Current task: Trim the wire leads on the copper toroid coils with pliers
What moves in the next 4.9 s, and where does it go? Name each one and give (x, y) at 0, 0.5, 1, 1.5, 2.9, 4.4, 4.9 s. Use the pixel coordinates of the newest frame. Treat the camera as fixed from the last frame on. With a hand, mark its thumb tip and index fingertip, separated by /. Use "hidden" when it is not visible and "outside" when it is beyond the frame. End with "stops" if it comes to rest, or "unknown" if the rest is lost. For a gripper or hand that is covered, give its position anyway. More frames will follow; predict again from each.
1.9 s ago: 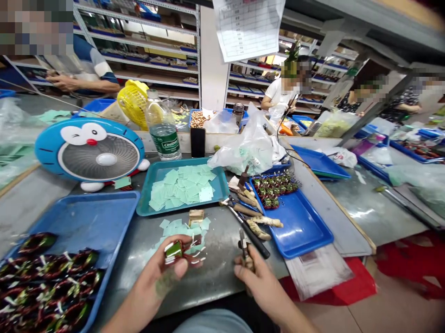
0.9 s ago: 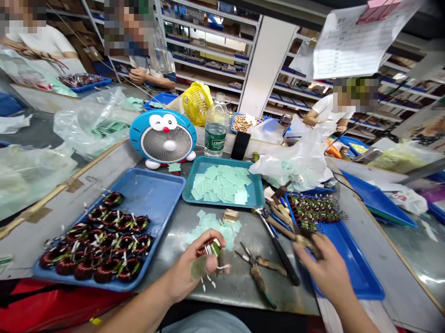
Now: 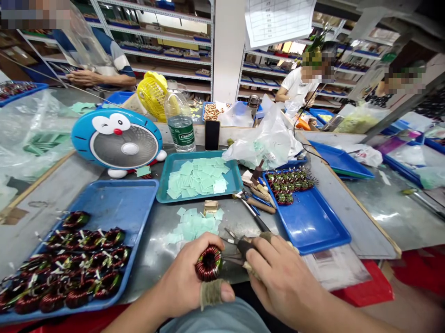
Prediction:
copper toroid coil: (209, 264) (204, 267) (204, 300) (204, 311) (187, 252) (162, 244) (163, 247)
cloth-wrapped needle-nose pliers: (246, 265) (243, 265) (245, 286) (240, 281) (252, 253) (244, 232) (244, 232)
wooden-handled metal pick: (260, 204) (260, 204) (260, 204) (260, 204) (260, 204) (200, 277) (200, 279)
left hand: (236, 293)/(223, 255) (229, 299)/(221, 253) (213, 307)/(207, 294) (212, 316)/(207, 305) (186, 276)/(202, 241) (153, 227)/(174, 228) (161, 238)/(178, 236)
right hand: (254, 265)/(249, 267) (251, 266)/(246, 268) (267, 281)/(262, 284) (258, 270)/(258, 275) (251, 261)/(251, 257) (210, 296)/(208, 277) unknown

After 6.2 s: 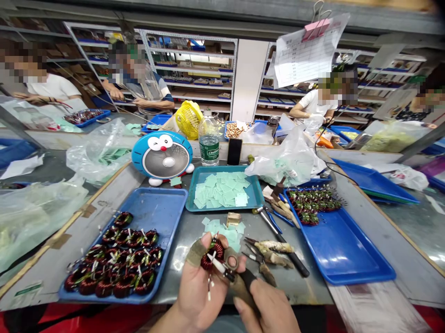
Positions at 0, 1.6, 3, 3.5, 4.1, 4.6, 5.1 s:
copper toroid coil: (213, 254) (311, 309) (333, 311) (333, 310) (320, 283) (295, 278) (285, 273)
wooden-handled metal pick: (238, 286) (286, 225) stops
left hand: (216, 234)/(227, 244) outside/(317, 323) (334, 318)/(340, 311) (333, 317)/(339, 312) (346, 316)/(325, 279) (313, 304)/(308, 275) (286, 281)/(293, 265)
right hand: (241, 299)/(241, 295) (381, 283)/(376, 284) (354, 287)/(354, 288) (434, 308)/(430, 305) (407, 312)/(384, 300) (328, 294)/(319, 287) (319, 287)/(302, 292)

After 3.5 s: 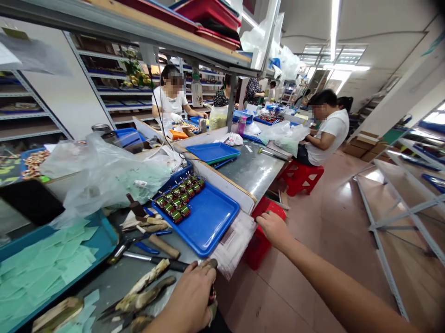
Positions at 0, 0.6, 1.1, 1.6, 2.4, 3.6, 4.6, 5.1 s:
copper toroid coil: (211, 296) (160, 319) outside outside outside outside outside outside
cloth-wrapped needle-nose pliers: (136, 295) (136, 295) (136, 295) (136, 295) (136, 295) (136, 295) (136, 295) (122, 318)
left hand: (212, 303)/(216, 291) (184, 328)/(169, 303) outside/(145, 327) outside outside outside outside outside
right hand: (251, 224)/(252, 222) (218, 265)/(217, 261) outside outside outside outside (138, 313)/(142, 314) outside/(124, 312)

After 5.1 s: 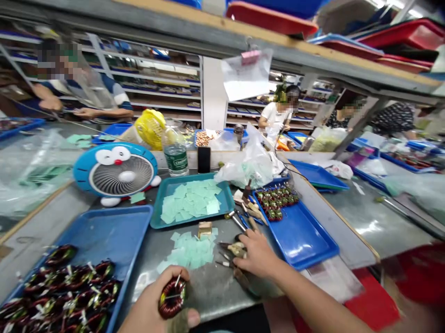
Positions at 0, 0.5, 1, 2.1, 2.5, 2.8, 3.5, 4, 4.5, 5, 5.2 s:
copper toroid coil: (172, 297) (179, 293) (178, 316) (196, 302) (185, 313) (186, 325) (187, 303) (189, 306) (186, 323) (187, 315) (188, 313)
cloth-wrapped needle-nose pliers: (236, 250) (241, 278) (219, 279) (235, 290) (242, 308) (244, 306) (230, 293) (231, 294) (244, 310) (232, 297) (232, 296)
small pale green insulating sheet: hidden hidden hidden hidden (186, 311) (187, 321) (185, 301) (189, 304) (186, 322) (186, 314) (188, 311)
left hand: (197, 311)/(188, 283) (198, 322)/(196, 290) outside/(193, 322) (209, 309)/(205, 294) (212, 323)/(201, 307) outside/(205, 312) (206, 326)/(199, 284) (210, 332)/(202, 288) outside/(202, 305) outside/(201, 287) outside/(202, 289)
right hand: (235, 259)/(239, 247) (244, 288)/(238, 284) (231, 281)/(230, 279) (252, 292)/(247, 290) (249, 314)/(246, 313) (254, 304)/(252, 304) (238, 289)/(237, 288) (239, 290)/(237, 288) (254, 303)/(253, 305) (239, 291)/(237, 289) (238, 290)/(236, 287)

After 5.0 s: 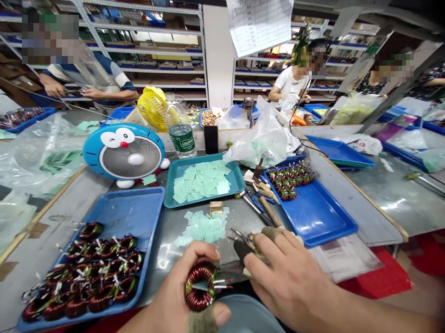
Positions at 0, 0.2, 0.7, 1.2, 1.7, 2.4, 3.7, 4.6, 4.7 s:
copper toroid coil: (201, 287) (202, 285) (200, 293) (195, 274) (199, 282) (175, 263) (197, 275) (200, 286) (204, 295)
cloth-wrapped needle-nose pliers: (245, 272) (244, 271) (254, 276) (251, 284) (244, 288) (262, 269) (274, 266) (251, 284) (265, 292)
small pale green insulating sheet: (200, 286) (201, 284) (200, 292) (194, 273) (198, 281) (173, 262) (197, 274) (200, 284) (204, 293)
left hand: (222, 314)/(213, 262) (225, 314)/(214, 264) (224, 318)/(214, 280) (220, 332)/(209, 261) outside/(212, 271) (192, 312)/(182, 257) (225, 300)/(210, 270) (228, 320)/(215, 284) (225, 312)/(215, 285)
right hand: (251, 267)/(249, 264) (250, 265)/(249, 263) (269, 272)/(266, 276) (256, 286)/(255, 285) (248, 294)/(249, 291) (270, 270)/(270, 271) (280, 270)/(280, 273) (263, 292)/(262, 288) (276, 292)/(272, 290)

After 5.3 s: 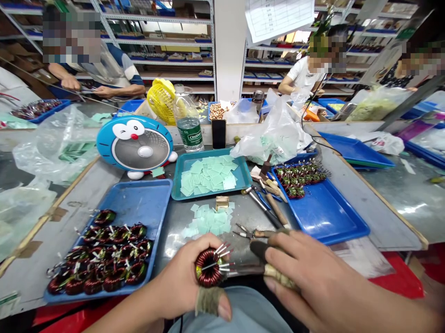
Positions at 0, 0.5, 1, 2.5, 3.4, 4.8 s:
copper toroid coil: (209, 267) (212, 268) (215, 275) (210, 274) (196, 253) (202, 244)
dark green-handled cutting pliers: (250, 235) (250, 235) (250, 235) (250, 235) (250, 235) (244, 253)
cloth-wrapped needle-nose pliers: (266, 271) (258, 275) (259, 281) (261, 284) (269, 225) (257, 211)
small pale green insulating sheet: (209, 266) (212, 268) (214, 273) (210, 273) (196, 252) (202, 243)
left hand: (235, 325)/(224, 262) (237, 332)/(228, 263) outside/(231, 270) (225, 289)/(219, 274) (220, 263)/(208, 244) (222, 251)/(217, 237)
right hand: (274, 274)/(272, 276) (260, 281)/(261, 281) (263, 291)/(264, 286) (277, 284)/(273, 285) (267, 224)/(269, 220) (239, 274)/(232, 245)

